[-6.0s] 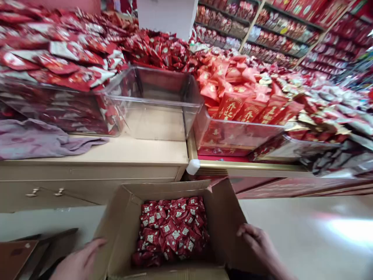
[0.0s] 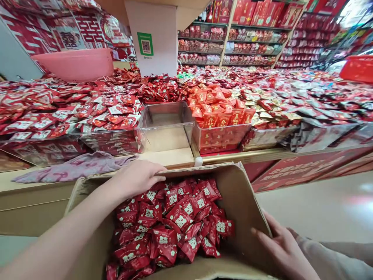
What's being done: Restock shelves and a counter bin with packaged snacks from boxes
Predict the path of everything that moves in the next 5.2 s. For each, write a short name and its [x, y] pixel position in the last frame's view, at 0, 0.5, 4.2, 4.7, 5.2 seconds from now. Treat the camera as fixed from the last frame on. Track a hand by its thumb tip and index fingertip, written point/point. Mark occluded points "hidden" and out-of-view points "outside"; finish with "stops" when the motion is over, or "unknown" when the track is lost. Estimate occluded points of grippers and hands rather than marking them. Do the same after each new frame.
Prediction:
open cardboard box of snacks: [169, 226] [160, 199] [180, 170] stops
left hand: [164, 177]/[166, 178] [152, 179]/[161, 169] unknown
right hand: [252, 226]/[248, 207] [176, 198]/[170, 187] unknown

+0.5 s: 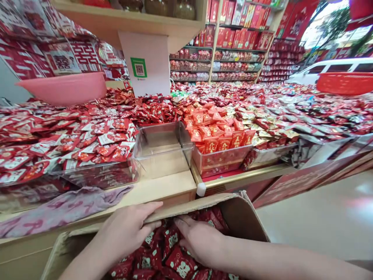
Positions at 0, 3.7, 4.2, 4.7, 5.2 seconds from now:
open cardboard box of snacks: [163, 245] [188, 214] stops

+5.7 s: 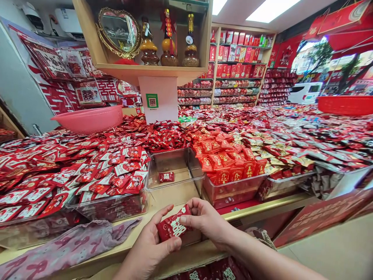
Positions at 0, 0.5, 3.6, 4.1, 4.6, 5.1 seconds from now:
dark red snack packet: [175, 226] [174, 224] [181, 176] stops
dark red snack packet: hidden hidden hidden [178, 226] [184, 237] [174, 209]
left hand: [181, 235]/[173, 207] [180, 233]/[167, 203] [94, 200]/[104, 182] [174, 227]/[171, 222] [185, 236]/[183, 215] [179, 219]/[177, 207]
right hand: [179, 222]/[186, 214] [181, 237]/[185, 217] outside/[166, 279] [186, 217]/[188, 227] [189, 221]/[200, 233] [177, 242]/[182, 222]

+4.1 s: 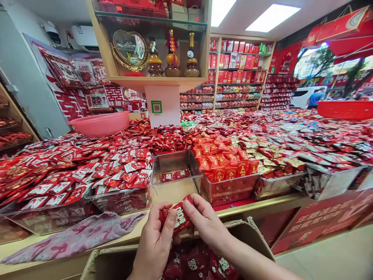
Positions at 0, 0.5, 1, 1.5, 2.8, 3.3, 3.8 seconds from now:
dark red snack packet: [178, 216] [183, 226] [175, 203] [172, 164] hidden [168, 187] [168, 187]
left hand: [174, 209]/[172, 208] [183, 218]/[182, 204] [179, 206]/[177, 198] [150, 227]/[155, 225] [147, 236]/[153, 233] unknown
right hand: [184, 202]/[186, 212] [187, 208]/[196, 219] [177, 225]/[181, 210] [175, 174]/[174, 163] [161, 178]/[161, 179] unknown

